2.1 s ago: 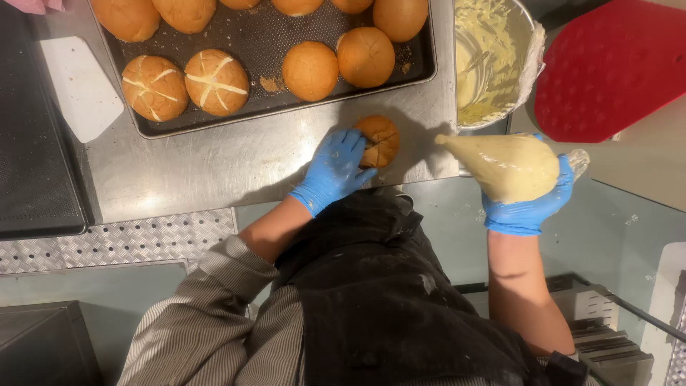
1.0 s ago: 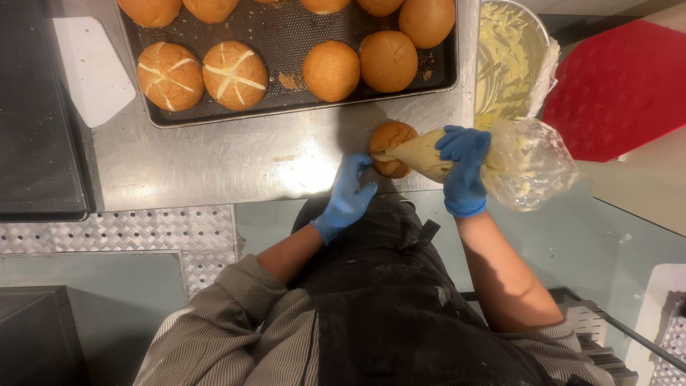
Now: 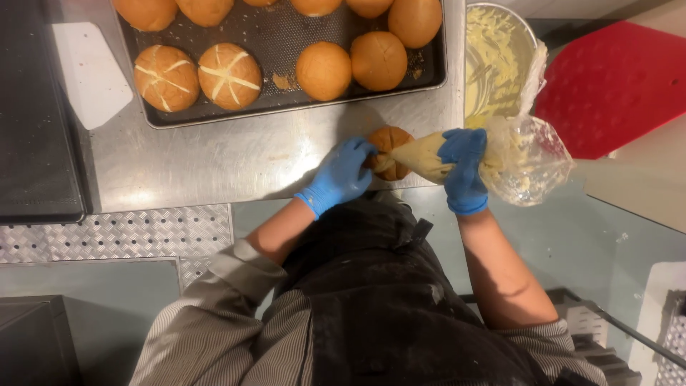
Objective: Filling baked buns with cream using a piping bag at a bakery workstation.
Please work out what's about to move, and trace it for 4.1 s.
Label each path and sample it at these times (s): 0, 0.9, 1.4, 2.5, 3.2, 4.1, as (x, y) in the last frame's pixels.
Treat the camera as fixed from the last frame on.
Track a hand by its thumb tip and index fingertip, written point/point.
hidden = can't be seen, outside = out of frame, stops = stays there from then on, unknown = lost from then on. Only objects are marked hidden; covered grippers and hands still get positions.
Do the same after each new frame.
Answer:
piping bag of cream: (459, 157) (448, 162) (463, 177) (480, 162) (474, 171) (485, 164)
left hand: (368, 171)/(372, 151) (360, 170)/(373, 134) (361, 183)/(377, 151) (361, 160)/(376, 147) (375, 192)/(373, 149) (357, 176)/(373, 151)
right hand: (479, 133)/(454, 150) (473, 143)/(445, 160) (483, 159)/(461, 171) (554, 136)/(517, 160) (520, 154)/(484, 159) (577, 132)/(543, 167)

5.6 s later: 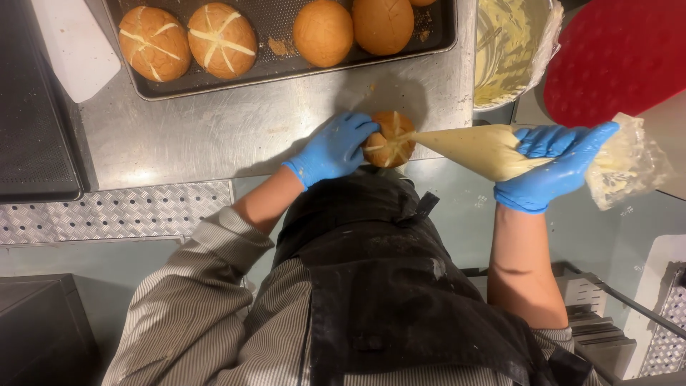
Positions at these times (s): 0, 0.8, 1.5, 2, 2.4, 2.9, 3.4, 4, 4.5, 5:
piping bag of cream: (508, 152) (453, 159) (470, 155) (494, 150) (540, 158) (549, 161) (564, 168) (567, 169) (560, 178) (560, 172)
round golden bun: (388, 138) (385, 137) (387, 134) (384, 133) (389, 133) (263, 67) (292, 37) (267, 49) (275, 24) (275, 24)
round golden bun: (323, 33) (323, 33) (323, 33) (323, 33) (323, 33) (323, 33) (323, 33) (323, 33) (330, 47) (418, 121)
left hand: (361, 149)/(375, 128) (356, 155)/(372, 134) (362, 157)/(373, 140) (372, 155)/(375, 145) (374, 140)/(377, 125) (258, 84)/(254, 55) (271, 50)/(280, 31) (273, 77)/(277, 70) (334, 85)/(334, 25) (410, 153)/(415, 104)
right hand: (610, 128)/(562, 162) (471, 151)/(449, 155) (506, 148)/(477, 149) (578, 120)/(532, 133) (603, 144)/(570, 122) (612, 151)/(574, 145) (629, 159)/(587, 153) (634, 163)/(598, 157) (631, 170)/(584, 158) (632, 167)/(595, 148)

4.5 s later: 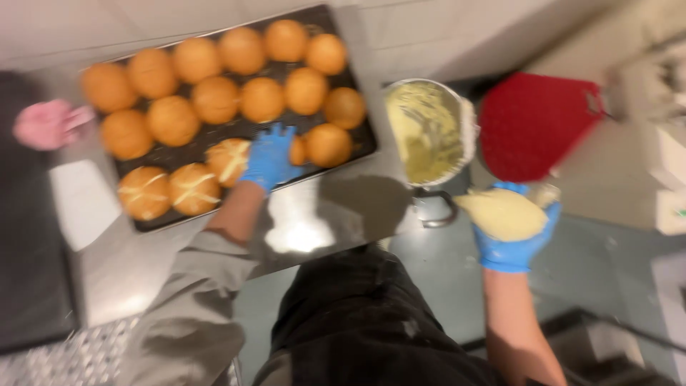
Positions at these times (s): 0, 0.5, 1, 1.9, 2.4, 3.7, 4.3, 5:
piping bag of cream: (506, 213) (506, 208) (488, 202) (423, 193) (421, 190) (424, 196) (446, 196) (419, 203)
round golden bun: (287, 150) (369, 194) (366, 190) (364, 193) (362, 193) (365, 201) (360, 208) (358, 206)
left hand: (301, 173)/(292, 127) (377, 216)/(371, 175) (362, 227)/(359, 203) (371, 239)/(358, 210) (369, 238)/(353, 209) (357, 235)/(350, 206) (347, 228)/(350, 206) (345, 240)/(346, 214)
right hand: (557, 197)/(517, 194) (559, 193)/(524, 184) (535, 188)/(501, 185) (421, 181)/(406, 183) (432, 168)/(415, 187) (435, 173)/(418, 190) (488, 166)/(467, 190) (428, 182)/(410, 197)

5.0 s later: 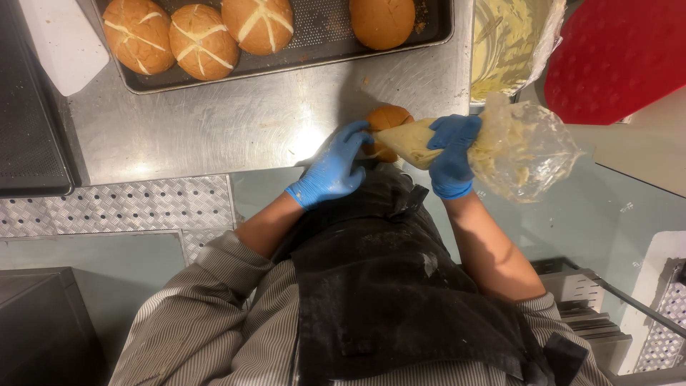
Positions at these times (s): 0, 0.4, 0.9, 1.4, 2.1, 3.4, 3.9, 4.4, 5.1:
piping bag of cream: (456, 145) (474, 143) (495, 145) (457, 137) (478, 136) (435, 132) (481, 139) (443, 145) (562, 144)
round golden bun: (388, 132) (389, 133) (374, 134) (377, 131) (376, 133) (373, 130) (374, 137) (375, 134) (363, 125)
left hand: (359, 170)/(367, 141) (366, 138)/(386, 117) (354, 169)/(365, 130) (353, 167)/(362, 137) (351, 142)/(367, 122) (337, 165)/(341, 138) (348, 152)/(361, 130) (347, 163)/(357, 124) (355, 151)/(356, 140)
right hand: (476, 122)/(447, 135) (507, 127)/(473, 126) (583, 120)/(540, 150) (478, 110)/(452, 128) (545, 108)/(501, 127) (445, 106)/(424, 131) (551, 113)/(509, 132) (457, 125)/(430, 140) (639, 123)/(580, 123)

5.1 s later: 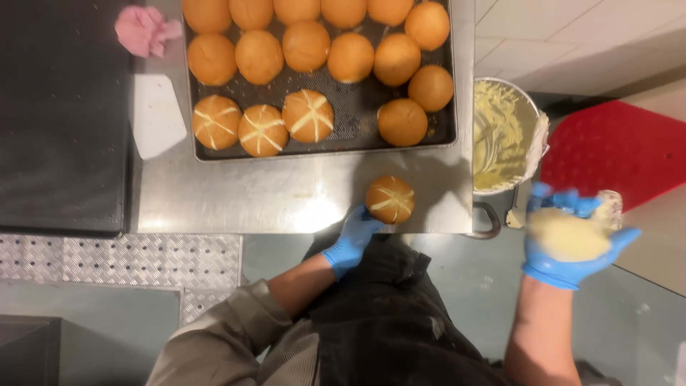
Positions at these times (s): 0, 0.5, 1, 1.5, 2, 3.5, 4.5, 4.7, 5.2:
piping bag of cream: (570, 234) (608, 257) (620, 258) (614, 255) (624, 274) (521, 211) (507, 209) (502, 207) (485, 208)
round golden bun: (389, 199) (370, 156) (356, 128) (341, 130) (350, 129) stops
round golden bun: (402, 122) (402, 122) (402, 122) (402, 122) (426, 129) (440, 214) (437, 211) (434, 212) (427, 216)
left hand: (380, 221)/(381, 211) (349, 173)/(356, 153) (338, 139)/(347, 127) (333, 143)/(338, 136) (421, 149)/(415, 103) (427, 246)/(419, 215) (431, 249)/(427, 215) (428, 252)/(425, 220) (402, 239)/(395, 215)
right hand: (633, 223)/(584, 218) (654, 259)/(625, 249) (659, 255)/(638, 253) (660, 265)/(640, 257) outside/(666, 271) (573, 192)/(533, 191) (546, 188)/(514, 188) (502, 191)/(478, 199) (492, 194)/(476, 205)

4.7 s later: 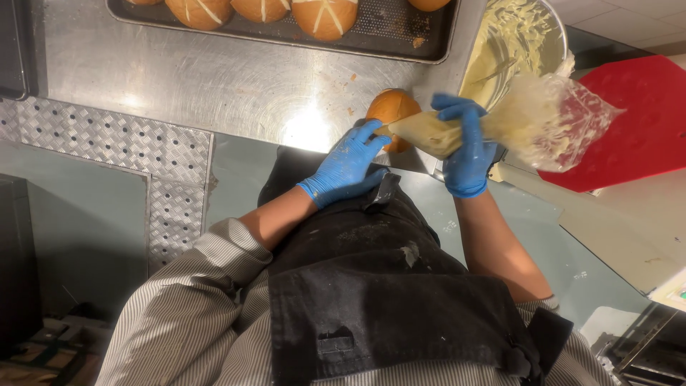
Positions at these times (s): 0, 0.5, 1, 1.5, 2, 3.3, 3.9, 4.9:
piping bag of cream: (472, 129) (454, 129) (469, 135) (453, 140) (457, 139) (493, 140) (440, 133) (497, 147)
round golden bun: (393, 119) (390, 123) (387, 128) (389, 129) (388, 135) (375, 134) (379, 126) (388, 129)
left hand: (384, 174)/(388, 138) (360, 156)/(357, 128) (362, 144)/(379, 120) (372, 163)/(378, 127) (358, 143)/(381, 127) (344, 150)/(363, 133) (352, 157)/(358, 131) (361, 158)/(373, 116)
right hand: (477, 109)/(449, 116) (465, 112)/(445, 125) (487, 113)/(461, 131) (463, 124)/(439, 138) (470, 117)/(448, 134) (567, 114)/(533, 135) (449, 115)/(429, 129) (533, 131)/(497, 143)

